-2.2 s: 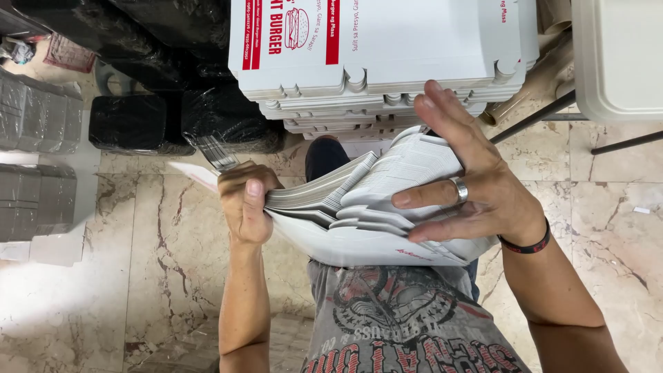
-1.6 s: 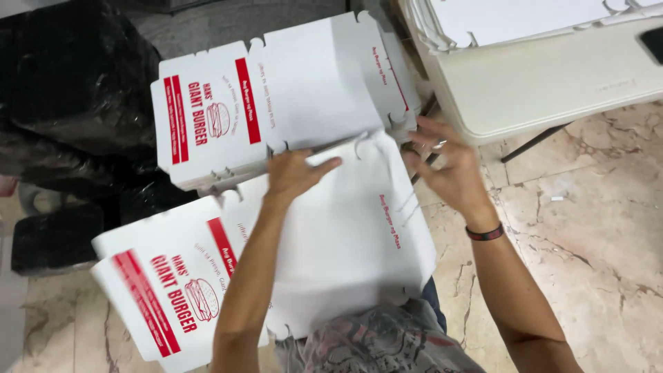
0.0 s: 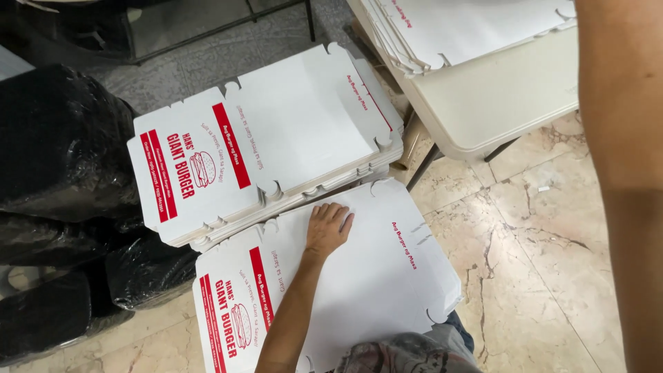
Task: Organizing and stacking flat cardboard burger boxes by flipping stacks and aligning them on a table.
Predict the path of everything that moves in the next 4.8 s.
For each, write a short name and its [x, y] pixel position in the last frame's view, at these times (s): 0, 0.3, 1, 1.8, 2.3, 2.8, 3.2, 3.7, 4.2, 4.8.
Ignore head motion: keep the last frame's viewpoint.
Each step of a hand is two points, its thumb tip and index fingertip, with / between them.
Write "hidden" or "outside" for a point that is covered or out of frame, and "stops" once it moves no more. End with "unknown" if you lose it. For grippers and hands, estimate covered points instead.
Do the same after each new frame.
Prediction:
bundle of flat burger boxes: [321, 285] [327, 291] [327, 291] [313, 285] [314, 285] [325, 286] [320, 288] [363, 340] [282, 214] [265, 141]
single flat burger box: hidden [384, 20] [315, 183] [313, 266] [321, 278] hidden hidden hidden hidden hidden
left hand: [354, 215]/[349, 210] [277, 187]/[295, 176] [228, 231]/[233, 235] outside [173, 325]/[185, 324] [205, 328]/[210, 321] outside/[162, 366] outside [72, 332]/[91, 319] [142, 171]/[128, 180]

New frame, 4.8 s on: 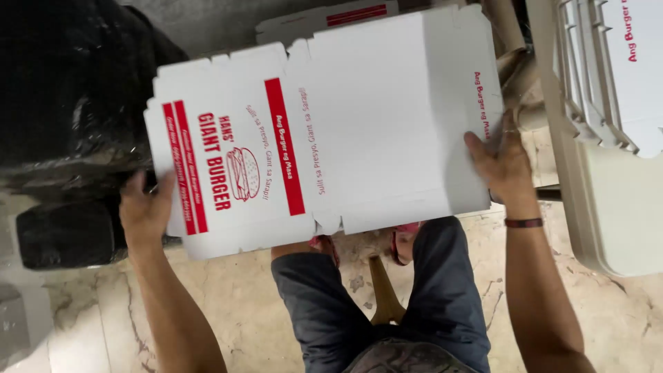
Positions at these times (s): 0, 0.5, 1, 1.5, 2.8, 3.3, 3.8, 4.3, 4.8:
bundle of flat burger boxes: [632, 73] [632, 73] [632, 73] [632, 73] outside outside outside outside outside
left hand: [174, 172]/[155, 170] [170, 224]/[182, 201] [280, 193]/[239, 165] [654, 157]/outside [651, 111]/outside outside outside outside outside
right hand: [479, 128]/[509, 121] [499, 159]/[505, 127] [505, 225]/[535, 191] outside outside outside outside outside outside

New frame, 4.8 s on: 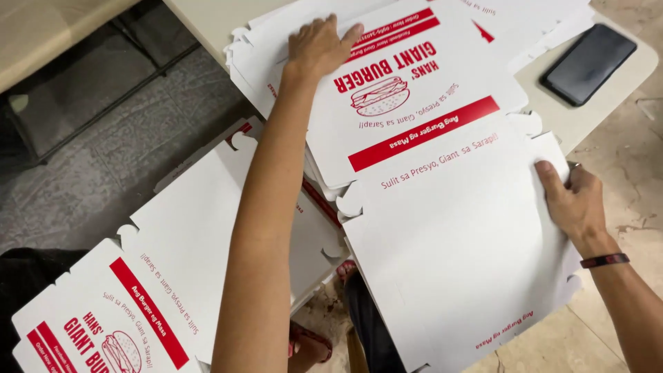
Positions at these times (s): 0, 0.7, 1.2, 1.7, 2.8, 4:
bundle of flat burger boxes: [435, 176] [430, 227] outside outside outside outside
left hand: [362, 21]/[333, 14] [236, 191]/[224, 173] outside outside outside outside
right hand: [542, 161]/[571, 193] [588, 232]/[591, 238] outside outside [452, 332]/[450, 301] [337, 343]/[349, 322]

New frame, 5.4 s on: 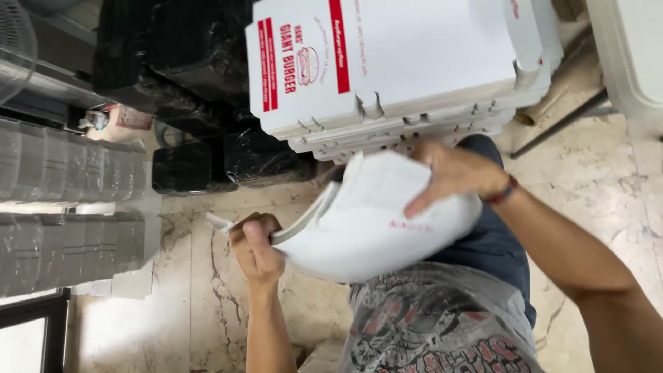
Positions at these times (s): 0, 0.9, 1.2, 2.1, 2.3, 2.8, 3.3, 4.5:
bundle of flat burger boxes: [347, 223] [340, 250] [347, 221] [364, 230] [365, 228] [365, 224] [366, 222] [356, 223]
left hand: [244, 222]/[277, 246] [242, 223]/[286, 240] [245, 215]/[284, 237] [264, 210]/[291, 230] [265, 209]/[292, 229] [267, 205]/[293, 226] [270, 203]/[294, 224] [262, 208]/[288, 229]
right hand: [393, 208]/[418, 186] [432, 256]/[402, 248] [418, 192]/[390, 164] [432, 229]/[406, 187] [426, 201]/[404, 193] [435, 242]/[404, 194] [431, 197]/[411, 185] [424, 239]/[395, 195]

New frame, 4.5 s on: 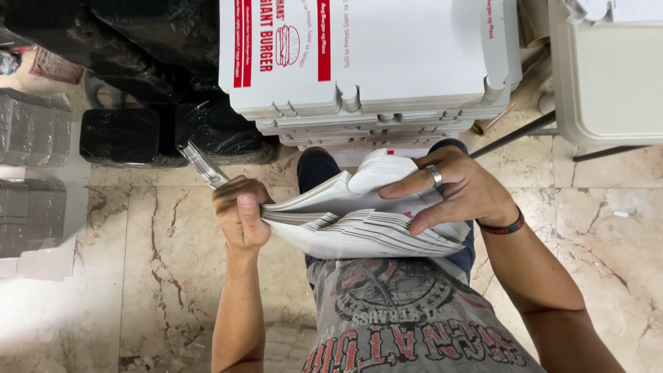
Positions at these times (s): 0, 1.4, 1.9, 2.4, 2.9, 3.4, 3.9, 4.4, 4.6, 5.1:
left hand: [243, 194]/[266, 216] [244, 199]/[264, 219] [244, 199]/[268, 218] [253, 199]/[268, 217] [256, 198]/[274, 213] [257, 198]/[272, 216] [263, 194]/[276, 212] [266, 193]/[280, 210] [265, 193]/[280, 211] [272, 191]/[284, 208]
right hand: [408, 236]/[386, 192] [404, 247]/[385, 201] [404, 220]/[392, 197] [406, 248]/[389, 192] [410, 234]/[393, 197] [406, 216]/[396, 195] [410, 247]/[387, 187] [406, 229]/[392, 190] [405, 210]/[406, 192] [403, 191]/[394, 193]

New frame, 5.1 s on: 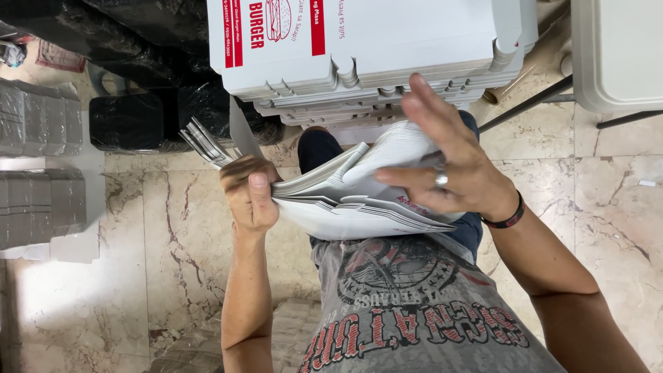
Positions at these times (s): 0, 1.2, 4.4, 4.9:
bundle of flat burger boxes: [342, 195] [374, 160] [363, 148] [357, 174]
left hand: [257, 176]/[276, 192] [409, 60]/[380, 97] unknown
right hand: [397, 170]/[383, 174] [479, 137]/[468, 122] [505, 71]/[486, 85] [467, 129]/[483, 135]

